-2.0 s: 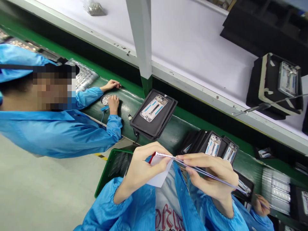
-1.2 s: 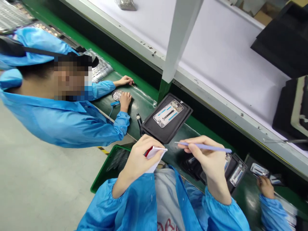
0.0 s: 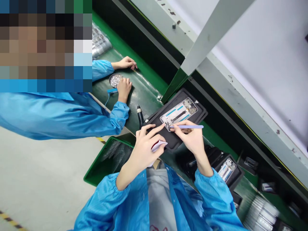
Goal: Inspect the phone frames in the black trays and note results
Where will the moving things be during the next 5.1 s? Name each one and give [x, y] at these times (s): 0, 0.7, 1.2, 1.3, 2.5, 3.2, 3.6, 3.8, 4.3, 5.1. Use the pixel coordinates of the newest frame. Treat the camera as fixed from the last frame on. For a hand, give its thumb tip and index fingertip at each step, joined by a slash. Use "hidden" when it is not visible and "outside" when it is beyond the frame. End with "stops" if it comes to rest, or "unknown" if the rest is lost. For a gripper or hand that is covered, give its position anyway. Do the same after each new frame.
purple tweezers: [186, 126] [182, 137] [203, 142] [210, 146] [240, 219] [252, 222] outside outside outside outside
white and red sticker sheet: [158, 147] [158, 146] [151, 156] [150, 155] hidden [227, 217] [225, 220] outside outside outside
black tray with phone frame: [178, 117] [178, 117] [178, 117] [178, 117] [215, 170] [239, 195] [239, 187] stops
left hand: [160, 140]/[164, 144] [161, 140]/[163, 144] [157, 141]/[161, 143] [155, 137]/[158, 139] unknown
right hand: [170, 125]/[173, 127] [173, 133]/[168, 132] [190, 135]/[190, 130] [200, 137]/[198, 131] [234, 204]/[238, 198] [255, 216]/[247, 210] outside/[268, 230] outside outside outside

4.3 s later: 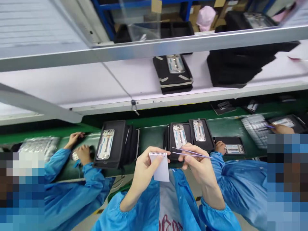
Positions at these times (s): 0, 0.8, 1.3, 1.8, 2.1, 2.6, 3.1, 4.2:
purple tweezers: [192, 153] [113, 156] [87, 164] [83, 165] [74, 174] [75, 171] [82, 162] [99, 143]
white and red sticker sheet: [160, 166] [96, 175] [82, 182] [79, 190] [70, 196] [67, 196] [71, 190] [97, 168]
left hand: [164, 153]/[164, 153] [100, 159]/[100, 157] [84, 162]/[88, 163] [83, 169]/[82, 159] [78, 168]/[77, 170] [79, 168]/[72, 171] [81, 166]/[77, 166] [97, 163]/[99, 163]
right hand: [183, 155]/[180, 149] [107, 159]/[102, 157] [86, 166]/[79, 163] [81, 165]/[77, 163] [75, 175]/[66, 174] [80, 175]/[57, 177] [85, 168]/[69, 168] [91, 153]/[101, 149]

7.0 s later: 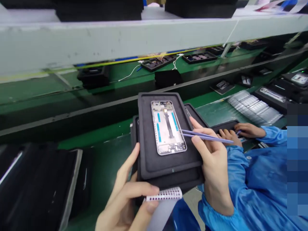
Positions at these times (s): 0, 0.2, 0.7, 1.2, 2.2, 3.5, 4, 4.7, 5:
purple tweezers: [207, 137] [204, 144] [218, 164] [218, 147] [240, 137] hidden hidden outside outside
black tray with phone frame: [166, 133] [163, 137] [158, 146] [161, 143] [182, 137] [145, 157] stops
black tray with phone frame: hidden hidden hidden hidden hidden outside [104, 215] [103, 209] [103, 209]
right hand: [189, 136]/[192, 135] [184, 141]/[187, 137] [195, 165]/[197, 160] [204, 145]/[205, 143] [224, 135]/[220, 133] unknown

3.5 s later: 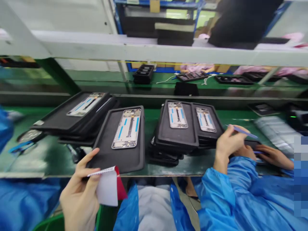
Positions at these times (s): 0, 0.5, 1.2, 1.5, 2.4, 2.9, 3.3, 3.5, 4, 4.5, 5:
purple tweezers: hidden hidden [136, 166] [135, 168] [149, 160] [148, 161] [148, 161] [147, 161] [146, 165] stops
white and red sticker sheet: [109, 186] [125, 183] [118, 179] [116, 180] [126, 173] [125, 173] stops
black tray with phone frame: [121, 138] [128, 153] stops
left hand: [101, 165]/[98, 176] [119, 174]/[122, 179] [118, 171]/[119, 171] [118, 171]/[119, 171] [123, 171]/[126, 173] stops

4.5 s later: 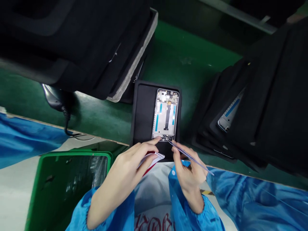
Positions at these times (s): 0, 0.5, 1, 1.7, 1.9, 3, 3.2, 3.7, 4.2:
purple tweezers: [191, 158] [192, 155] [192, 155] [192, 158] [191, 157] outside outside outside hidden
black tray with phone frame: [156, 120] [156, 120] [156, 120] [156, 120] [156, 120] [243, 61] outside outside outside
right hand: [176, 146]/[173, 145] [176, 145]/[173, 144] [177, 145]/[174, 144] [176, 146]/[173, 145] [176, 146]/[172, 144] outside outside outside/[287, 226] unknown

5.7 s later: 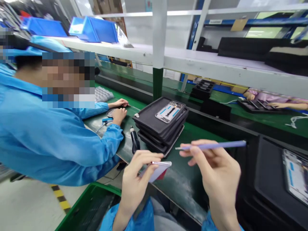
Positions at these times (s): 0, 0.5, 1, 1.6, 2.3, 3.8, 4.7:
purple tweezers: [212, 146] [175, 105] [173, 105] [174, 106] [176, 108] outside [298, 214]
white and red sticker sheet: [158, 171] [150, 142] [153, 144] [153, 146] [152, 143] [208, 199] [206, 199]
black tray with phone frame: [161, 115] [161, 115] [161, 115] [161, 115] [161, 115] [260, 159] outside
left hand: [156, 157]/[161, 161] [150, 134]/[154, 138] [148, 137]/[153, 139] [146, 139]/[151, 142] [149, 136]/[154, 140] [205, 174]/[198, 171] [206, 173]/[205, 169]
right hand: [188, 142]/[189, 144] [164, 107]/[169, 111] [164, 111]/[166, 113] [165, 112]/[166, 114] [166, 112]/[167, 114] outside [227, 181]/[237, 180]

